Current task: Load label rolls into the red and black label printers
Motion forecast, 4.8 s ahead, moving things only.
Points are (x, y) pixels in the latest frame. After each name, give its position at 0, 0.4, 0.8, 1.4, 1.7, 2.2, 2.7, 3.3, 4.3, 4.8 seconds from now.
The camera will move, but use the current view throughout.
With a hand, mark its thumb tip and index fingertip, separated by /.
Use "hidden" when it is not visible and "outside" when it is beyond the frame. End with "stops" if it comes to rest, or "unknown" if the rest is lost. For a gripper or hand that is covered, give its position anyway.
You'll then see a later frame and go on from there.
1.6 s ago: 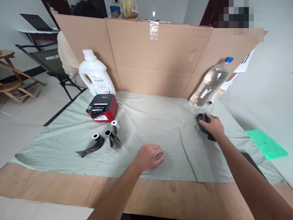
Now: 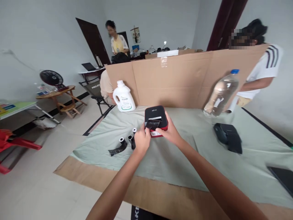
red label printer: (156, 121) (176, 137) (175, 139) (176, 139) (175, 139) (175, 139) (175, 139) (175, 138) (176, 134) (176, 133)
black label roll with white core: hidden hidden hidden hidden hidden hidden (176, 138) (173, 135) (126, 127) (126, 126)
left hand: (146, 127)/(147, 124) (163, 145)/(165, 137) (164, 146)/(164, 137) (165, 144)/(166, 142) (165, 145)/(166, 145) (162, 143)/(166, 143) (168, 154)/(172, 148) (166, 155)/(171, 146) unknown
right hand: (155, 129)/(162, 111) (177, 151)/(187, 132) (176, 152)/(187, 133) (187, 147)/(187, 133) (186, 147)/(186, 133) (186, 147)/(186, 133) (187, 130)/(185, 121) (174, 137)/(173, 137) (123, 126)/(124, 124) (123, 143)/(121, 142)

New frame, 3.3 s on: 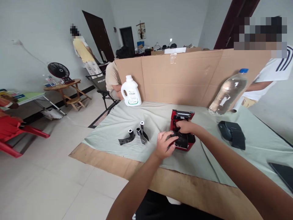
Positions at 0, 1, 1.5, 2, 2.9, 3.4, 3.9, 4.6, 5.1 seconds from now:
black label roll with white core: (180, 128) (133, 120) stops
black label roll with white core: (131, 134) (131, 134) (130, 134) (163, 122) (177, 125) (173, 126) (173, 125) (175, 127) (174, 127)
right hand: (181, 131)/(179, 131) (131, 119)/(131, 117) (131, 134)/(130, 133) (164, 122)/(160, 122) (180, 125)/(176, 122) (178, 128)/(176, 126) (177, 127)/(178, 126) (182, 129)/(177, 128) (179, 131)/(179, 130)

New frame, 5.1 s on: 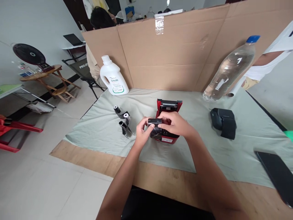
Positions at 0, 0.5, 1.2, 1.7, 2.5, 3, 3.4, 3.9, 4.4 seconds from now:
black label roll with white core: (155, 122) (154, 125) (155, 124) (166, 116) (166, 121) (168, 124) stops
left hand: (154, 123)/(154, 121) (153, 126)/(153, 124) (154, 125)/(153, 118) (158, 129)/(155, 116) (162, 134)/(164, 129) (164, 136)/(167, 132) (165, 137)/(169, 135) (166, 139)/(169, 131) (163, 134)/(166, 133)
right hand: (160, 126)/(161, 125) (160, 128)/(160, 128) (161, 124)/(158, 122) (170, 117)/(171, 116) (172, 119)/(169, 118) (174, 113)/(177, 112) (175, 110)/(180, 112) (182, 123)/(184, 126) (179, 117)/(177, 115)

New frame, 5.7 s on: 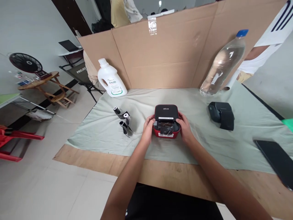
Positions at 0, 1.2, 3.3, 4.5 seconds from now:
red label printer: (166, 121) (168, 121) (119, 99) (118, 98)
left hand: (155, 118)/(155, 115) (155, 120)/(157, 120) (119, 109)/(118, 106) (117, 119)/(115, 112)
right hand: (176, 119)/(175, 111) (177, 129)/(176, 118) (213, 117)/(232, 109) unknown

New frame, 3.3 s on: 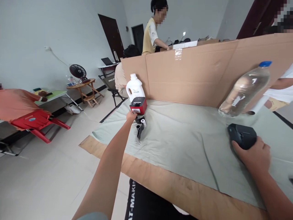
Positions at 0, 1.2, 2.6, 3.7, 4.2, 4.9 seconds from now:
black label printer: (242, 136) hidden (190, 141) (188, 141) stops
black label roll with white core: hidden hidden hidden (189, 137) (192, 130) (116, 132)
left hand: (138, 115)/(137, 113) (137, 122)/(136, 116) (174, 148)/(181, 136) (186, 149)/(180, 134) (186, 147)/(180, 133) (178, 139)/(179, 133)

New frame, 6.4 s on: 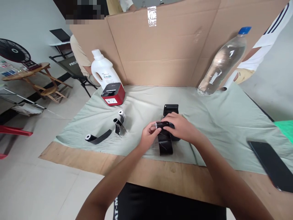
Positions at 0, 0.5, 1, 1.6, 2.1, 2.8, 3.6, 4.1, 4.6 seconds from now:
black label printer: (171, 121) (171, 121) (172, 123) (171, 128) (174, 127) (221, 117) stops
red label printer: (113, 94) (113, 94) (113, 94) (113, 94) (113, 94) (113, 94) (113, 94) (143, 100) (163, 121)
black label roll with white core: (164, 125) (171, 118) (171, 122) hidden hidden hidden hidden hidden hidden
left hand: (162, 128)/(160, 121) (168, 138)/(168, 127) (169, 140)/(169, 128) (170, 141)/(170, 128) (173, 147)/(175, 146) (174, 157)/(180, 147) (104, 92)/(106, 92) (130, 102)/(132, 99) (150, 126)/(151, 119)
right hand: (167, 125)/(162, 123) (174, 118)/(172, 118) (175, 111)/(172, 106) (171, 122)/(174, 118) (168, 125)/(173, 115) (211, 110)/(219, 104) unknown

